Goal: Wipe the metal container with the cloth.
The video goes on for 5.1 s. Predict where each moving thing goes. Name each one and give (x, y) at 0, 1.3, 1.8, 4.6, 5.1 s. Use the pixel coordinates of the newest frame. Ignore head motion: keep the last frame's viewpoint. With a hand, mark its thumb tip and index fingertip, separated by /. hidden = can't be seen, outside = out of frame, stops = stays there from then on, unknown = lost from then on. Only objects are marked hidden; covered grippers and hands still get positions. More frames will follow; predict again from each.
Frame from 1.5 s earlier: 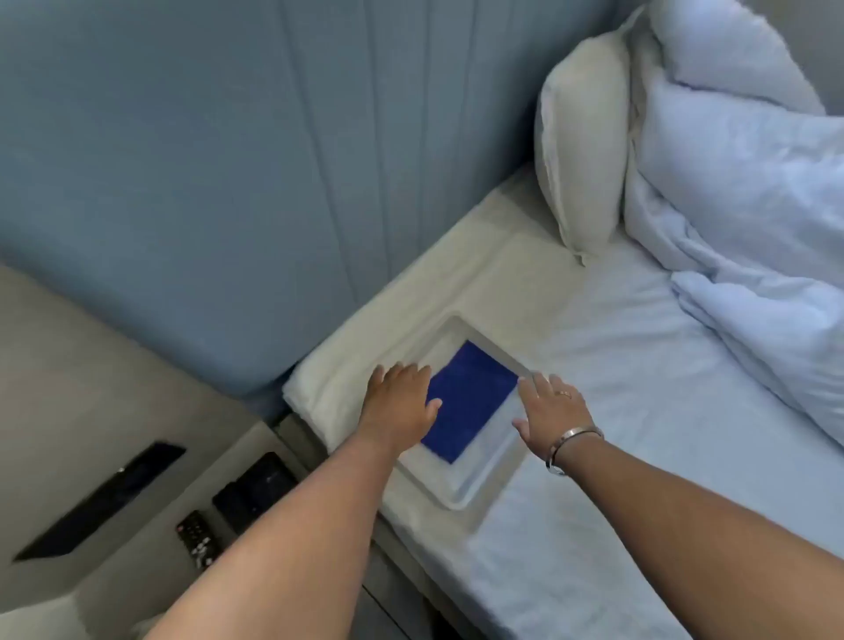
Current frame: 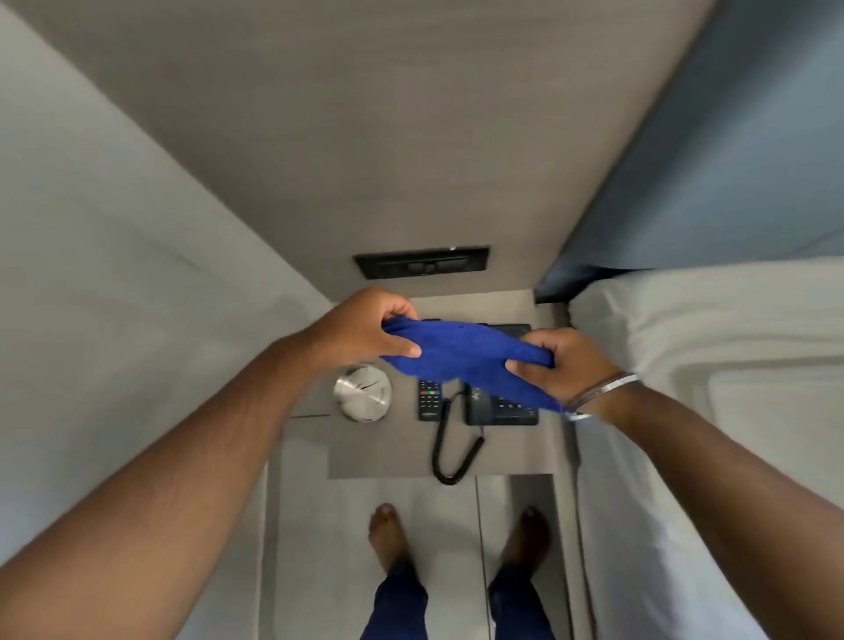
blue cloth: (468, 356) (344, 360) hidden hidden hidden
round steel container: (363, 393) (304, 373) hidden hidden hidden
left hand: (406, 353)/(406, 340) (304, 373)/(315, 371) unknown
right hand: (502, 369)/(511, 378) (376, 441)/(358, 402) unknown

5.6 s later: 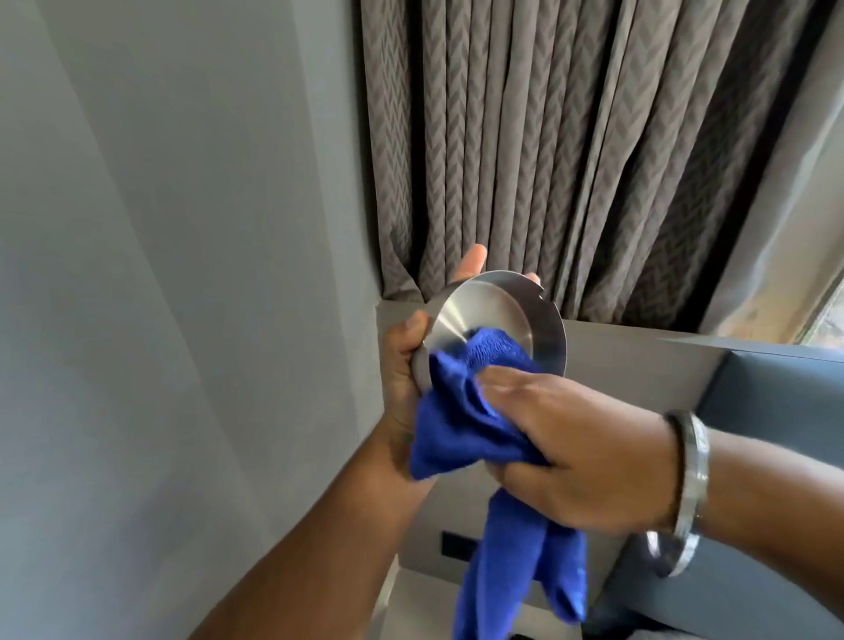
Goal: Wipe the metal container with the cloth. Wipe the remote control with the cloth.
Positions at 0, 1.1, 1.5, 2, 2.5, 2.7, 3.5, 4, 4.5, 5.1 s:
blue cloth: (488, 442) (503, 425) (473, 471) (432, 531) (436, 593) (476, 597) outside outside (564, 620) (426, 288)
round steel container: (493, 340) (458, 375) (436, 407) (393, 500) (408, 560) (406, 613) outside outside stops
black remote control: outside outside outside outside outside outside outside outside (483, 552) (398, 397)
left hand: (478, 316)/(529, 298) (458, 348)/(508, 350) (408, 375)/(465, 369) (386, 488)/(435, 493) (403, 553)/(427, 560) (398, 592)/(410, 605) outside (493, 638)/(467, 623) (486, 534)/(490, 543) (377, 266)/(430, 286)
right hand: (504, 466)/(485, 452) (503, 404)/(477, 340) (488, 494)/(456, 485) (414, 544)/(423, 489) (449, 569)/(483, 577) (475, 594)/(499, 622) (535, 636)/(537, 639) outside (571, 609)/(566, 599) (391, 346)/(386, 302)

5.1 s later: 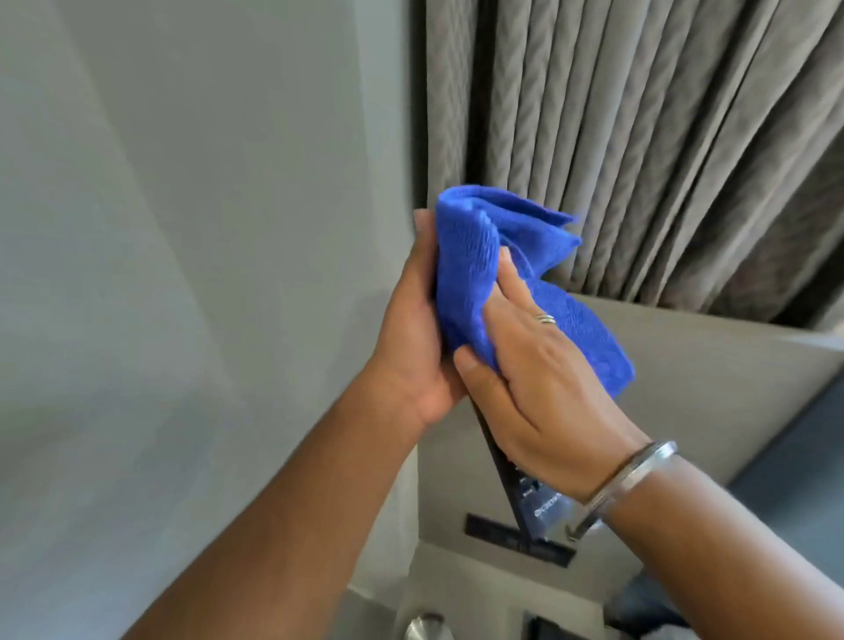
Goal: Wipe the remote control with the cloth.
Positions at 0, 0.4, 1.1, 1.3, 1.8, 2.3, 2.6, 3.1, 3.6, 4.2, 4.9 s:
blue cloth: (508, 271) (428, 416) (528, 387) (458, 355) (478, 454) (482, 449) (489, 429) (508, 422) (514, 432) (524, 484) (529, 525)
black remote control: (498, 442) (393, 329) (449, 432) (408, 347) (367, 383) (399, 314) (400, 331) (439, 298) (455, 316) (486, 370) (505, 343)
left hand: (435, 237)/(511, 267) (326, 198)/(404, 250) (355, 196)/(480, 248) (328, 175)/(451, 223) (285, 169)/(416, 216) (321, 164)/(451, 215) (310, 149)/(453, 196) (344, 132)/(485, 186) (368, 140)/(492, 200) (369, 170)/(481, 204) (443, 249)/(540, 283)
right hand: (459, 346)/(450, 286) (467, 502)/(428, 466) (494, 325)/(463, 342) (435, 386)/(420, 351) (509, 340)/(436, 382) (438, 360)/(482, 394) (492, 312)/(472, 335) (480, 327)/(482, 335) (479, 369)/(510, 385) (504, 376)/(517, 405) (580, 375)/(533, 387)

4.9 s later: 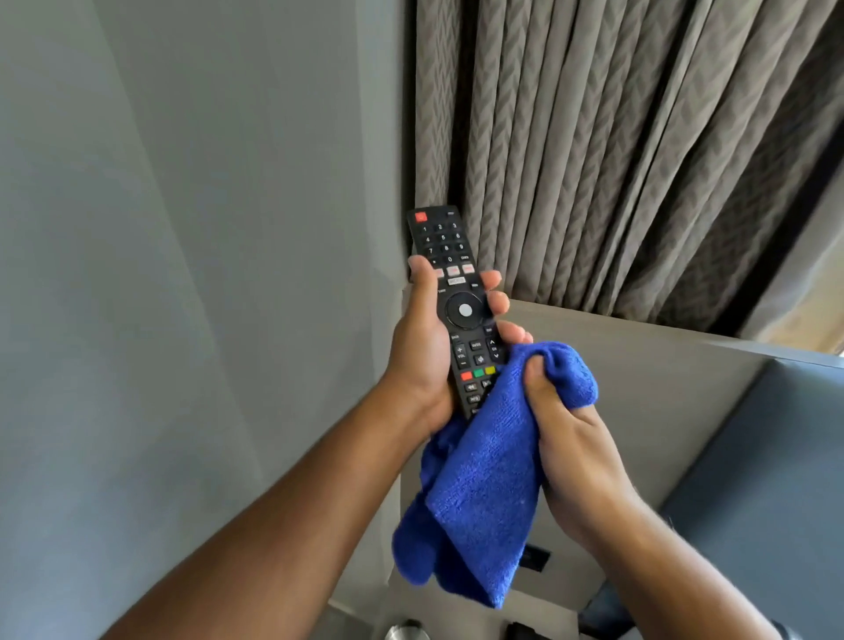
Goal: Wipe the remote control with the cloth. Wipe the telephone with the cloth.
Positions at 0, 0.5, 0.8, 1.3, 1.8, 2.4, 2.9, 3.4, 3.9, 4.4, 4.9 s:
blue cloth: (488, 475) (536, 481) (513, 402) (560, 363) (455, 432) (485, 446) (474, 486) (555, 493) outside outside outside
black remote control: (463, 314) (430, 305) (452, 320) (468, 386) (426, 341) (448, 386) (445, 379) (448, 453) (483, 634) outside (497, 620)
left hand: (424, 255)/(501, 285) (384, 238)/(466, 259) (406, 253)/(480, 281) (450, 326)/(501, 340) (406, 327)/(458, 346) (418, 332)/(473, 333) (401, 321)/(462, 323) (432, 405)/(466, 430) (495, 629)/(484, 636) (487, 629)/(478, 633) (546, 625)/(541, 635)
right hand: (529, 354)/(493, 366) (560, 394)/(557, 418) (502, 442)/(502, 453) (549, 326)/(532, 342) (456, 481)/(430, 468) (469, 462)/(470, 473) (489, 520)/(485, 516) (566, 481)/(568, 482) outside outside outside

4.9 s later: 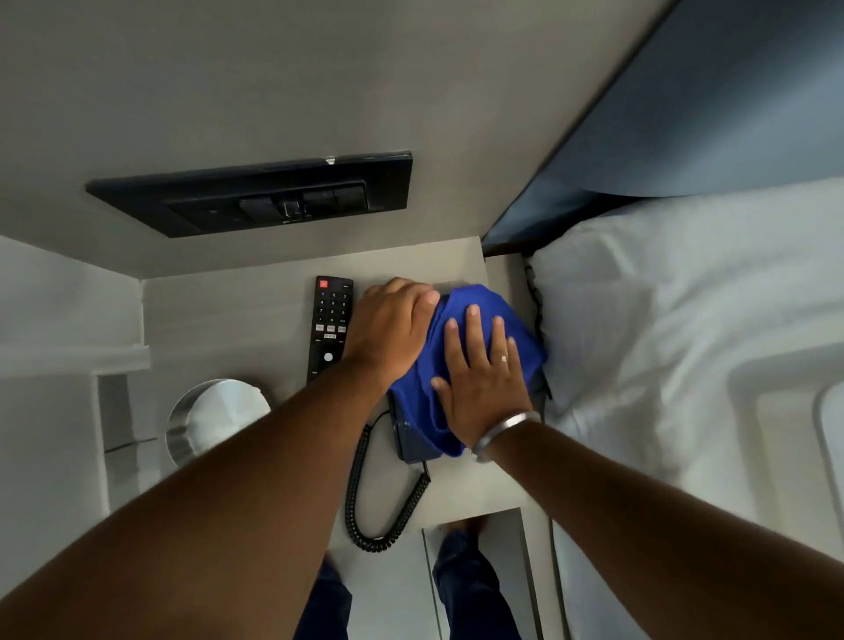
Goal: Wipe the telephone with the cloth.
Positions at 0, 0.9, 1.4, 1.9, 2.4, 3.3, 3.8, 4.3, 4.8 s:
blue cloth: (462, 363) (466, 312) (489, 447) (486, 447) (499, 425) (506, 440) (489, 452) (503, 438) (509, 461)
left hand: (431, 287)/(429, 295) (437, 289)/(415, 309) (440, 291)/(420, 306) (439, 292)/(414, 315) (441, 293)/(417, 313) (444, 298)/(416, 311) stops
right hand: (435, 374)/(456, 320) (433, 347)/(443, 292) (464, 484)/(505, 435) (485, 428)/(500, 418) (440, 416)/(439, 407) (443, 421)/(441, 411) (504, 418)/(500, 408) (464, 431)/(461, 421) (443, 455)/(441, 444)

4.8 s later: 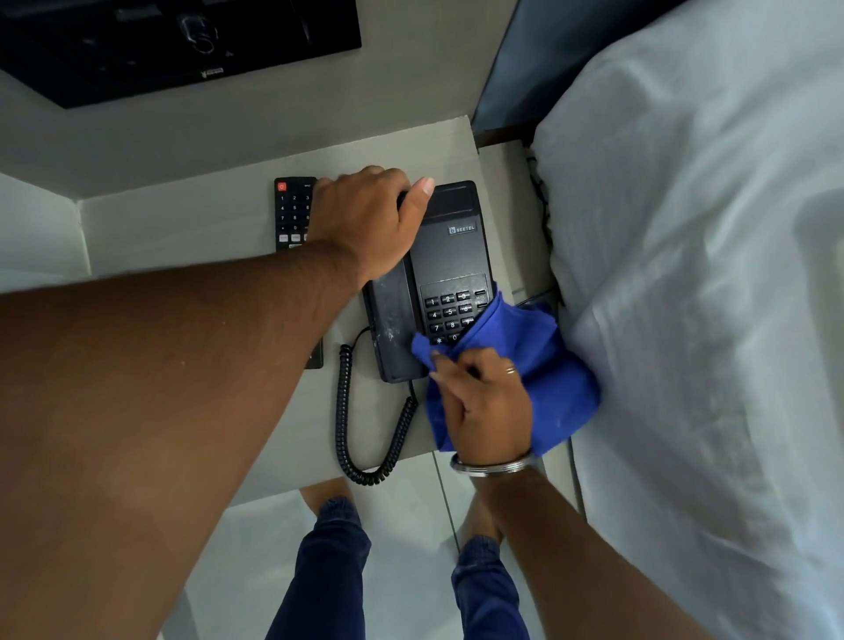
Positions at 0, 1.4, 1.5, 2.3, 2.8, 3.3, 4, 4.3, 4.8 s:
blue cloth: (517, 369) (427, 256) (428, 258) (451, 348) (451, 309) (470, 301) (442, 282) (487, 312) (453, 174)
black corded telephone: (430, 280) (430, 280) (430, 280) (432, 256) (433, 256) (443, 241) (425, 272) (438, 262) (414, 287)
left hand: (425, 178)/(397, 207) (380, 192)/(384, 199) (378, 188)/(376, 206) (404, 202)/(392, 170) (416, 214)/(411, 180) (411, 202)/(399, 167) (396, 213)/(388, 167) (397, 209)/(386, 181) (394, 215)/(383, 189)
right hand: (441, 369)/(438, 358) (369, 262)/(373, 200) (380, 292)/(375, 227) (463, 359)/(460, 354) (394, 380)/(393, 313) (439, 375)/(449, 367) (460, 239)/(474, 190) (469, 379)/(445, 317) (435, 216)/(436, 176)

